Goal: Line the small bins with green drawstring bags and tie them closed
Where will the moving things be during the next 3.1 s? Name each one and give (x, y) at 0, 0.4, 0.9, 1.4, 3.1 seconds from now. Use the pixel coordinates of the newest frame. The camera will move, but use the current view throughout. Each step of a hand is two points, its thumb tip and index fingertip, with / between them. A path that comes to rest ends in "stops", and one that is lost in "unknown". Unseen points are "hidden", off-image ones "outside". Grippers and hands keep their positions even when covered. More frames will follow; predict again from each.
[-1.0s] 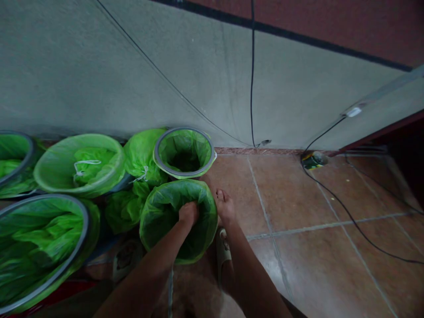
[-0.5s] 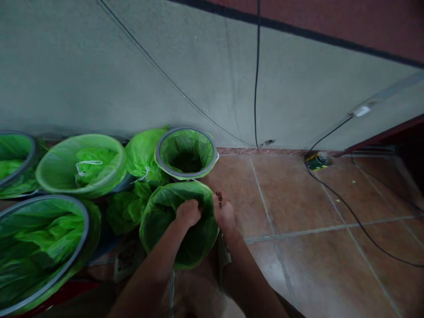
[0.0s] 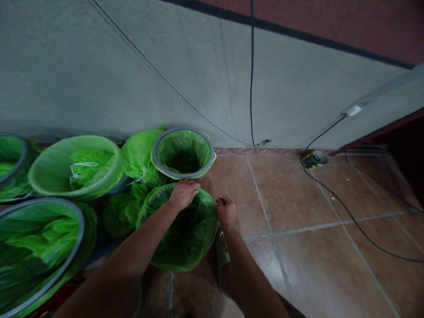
green drawstring bag: (178, 226) (177, 233) (179, 238) (180, 238) (186, 245)
small blue bin: (179, 229) (178, 235) (180, 241) (181, 240) (186, 247)
left hand: (197, 192)/(201, 189) (203, 200)/(208, 198) (189, 210)/(179, 206) (189, 220)/(186, 222) (175, 200)/(176, 204)
right hand: (219, 198)/(215, 195) (210, 210)/(208, 204) (213, 193)/(211, 190) (196, 199)/(194, 194) (195, 199)/(194, 199)

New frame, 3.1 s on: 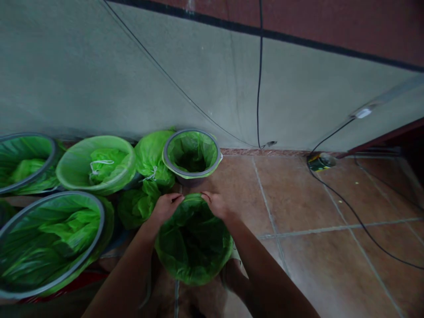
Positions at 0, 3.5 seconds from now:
green drawstring bag: (193, 239) (185, 234)
small blue bin: (193, 241) (185, 238)
left hand: (184, 198)/(184, 201) (170, 199)/(169, 194)
right hand: (202, 197)/(201, 197) (212, 185)/(211, 186)

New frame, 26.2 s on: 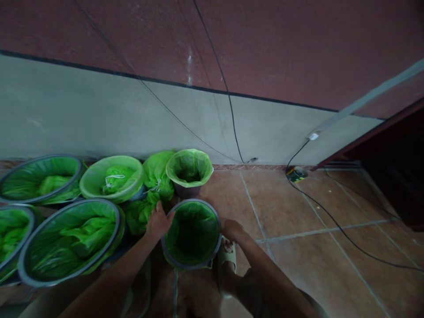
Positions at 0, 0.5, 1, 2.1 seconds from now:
green drawstring bag: (192, 233) (190, 237) (188, 242) (177, 255)
gray bin rim ring: (191, 233) (190, 238) (188, 243) (175, 254)

